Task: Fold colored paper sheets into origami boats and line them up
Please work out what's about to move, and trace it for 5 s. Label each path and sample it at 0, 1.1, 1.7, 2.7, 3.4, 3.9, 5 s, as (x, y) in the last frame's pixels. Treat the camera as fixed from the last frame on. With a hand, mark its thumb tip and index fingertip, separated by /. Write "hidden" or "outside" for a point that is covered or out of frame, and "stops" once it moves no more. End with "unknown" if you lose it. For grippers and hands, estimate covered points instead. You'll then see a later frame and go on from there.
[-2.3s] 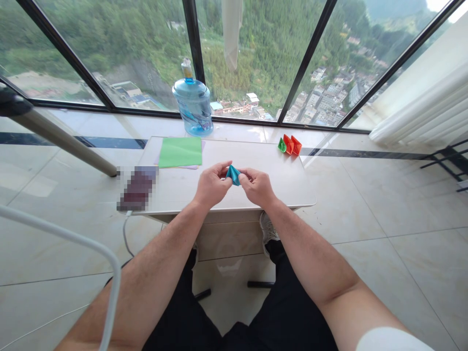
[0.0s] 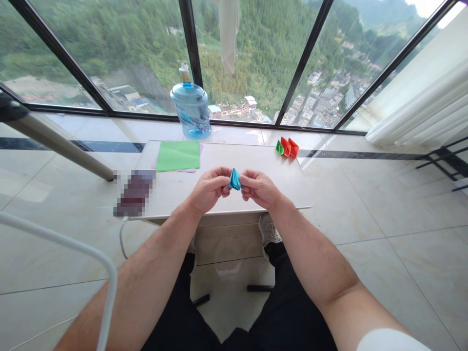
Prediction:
blue origami paper boat: (235, 179) (234, 181) (233, 182) (229, 181) (227, 184) (229, 190) (237, 175)
left hand: (231, 180)/(233, 176) (233, 186)/(233, 177) (236, 188)/(233, 181) (232, 178)/(228, 178) (236, 181)/(227, 184) (236, 186)/(230, 189) (234, 173)/(236, 170)
right hand: (237, 176)/(243, 183) (237, 183)/(238, 181) (235, 185)/(237, 181) (229, 181)/(232, 180) (235, 186)/(231, 185) (227, 191)/(224, 192) (237, 173)/(238, 179)

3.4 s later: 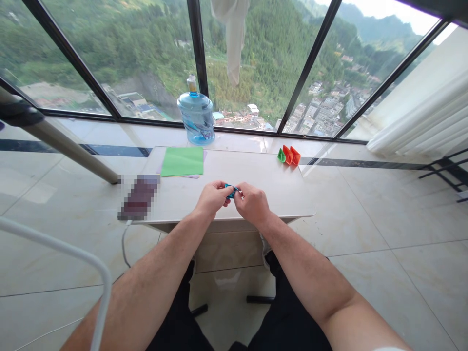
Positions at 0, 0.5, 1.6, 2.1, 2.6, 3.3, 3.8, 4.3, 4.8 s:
blue origami paper boat: (230, 191) (232, 197) (240, 183) (240, 184) (241, 183) (239, 181) (238, 184) (235, 191) (233, 193)
left hand: (239, 188)/(230, 191) (239, 192)/(233, 196) (238, 180)/(239, 177) (239, 178)/(240, 179) (240, 180)/(239, 178) (239, 187)/(241, 180) (238, 184)/(237, 185) (235, 193)/(233, 192) (233, 194)/(226, 196)
right hand: (238, 193)/(235, 192) (230, 198)/(227, 198) (240, 180)/(241, 186) (237, 181)/(239, 187) (237, 182)/(237, 186) (239, 182)/(243, 180) (240, 183)/(239, 182) (242, 194)/(236, 194) (233, 198)/(229, 196)

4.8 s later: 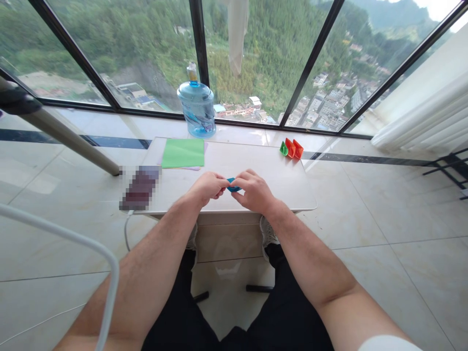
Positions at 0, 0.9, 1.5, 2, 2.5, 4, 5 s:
blue origami paper boat: (233, 185) (242, 179) (241, 178) (243, 174) (245, 173) (236, 179) (239, 181)
left hand: (234, 186)/(227, 188) (245, 175)/(245, 172) (245, 175)/(243, 169) (248, 176)/(243, 164) (248, 176)/(245, 165) (242, 183)/(240, 173) (239, 181)/(240, 178)
right hand: (234, 190)/(230, 189) (237, 175)/(240, 182) (235, 178)/(236, 182) (236, 177)/(239, 180) (237, 176)/(240, 177) (240, 182)/(240, 177) (239, 183)/(238, 183)

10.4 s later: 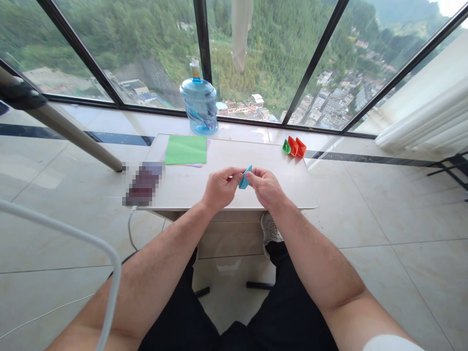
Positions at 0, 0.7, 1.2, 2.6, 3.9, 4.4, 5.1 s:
left hand: (245, 174)/(248, 172) (241, 177)/(247, 167) (243, 179)/(247, 172) (245, 176)/(238, 168) (247, 176)/(247, 171) (244, 176)/(247, 171) (243, 175)/(239, 164)

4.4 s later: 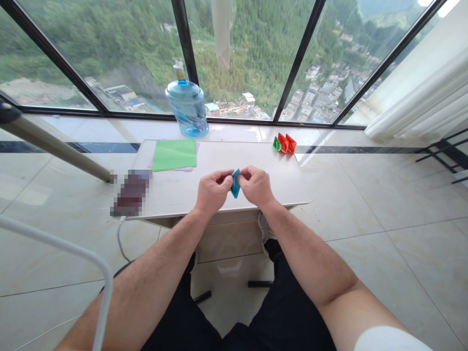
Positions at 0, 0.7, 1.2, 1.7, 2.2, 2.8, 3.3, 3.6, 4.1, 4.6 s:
blue origami paper boat: (235, 183) (233, 173) (235, 175) (236, 175) (233, 174) (226, 178) stops
left hand: (234, 177)/(237, 172) (233, 176)/(228, 165) (237, 180)/(234, 173) (239, 180)/(235, 173) (236, 177)/(232, 170) (226, 174)/(222, 168) (231, 177)/(226, 169) (232, 175)/(226, 172) (233, 176)/(227, 172) (236, 175)/(232, 175)
right hand: (238, 175)/(238, 179) (232, 179)/(232, 176) (235, 178)/(235, 181) (237, 176)/(235, 182) (235, 177)/(231, 180) (233, 179)/(234, 176) (234, 181)/(230, 181) (230, 184)/(230, 184) stops

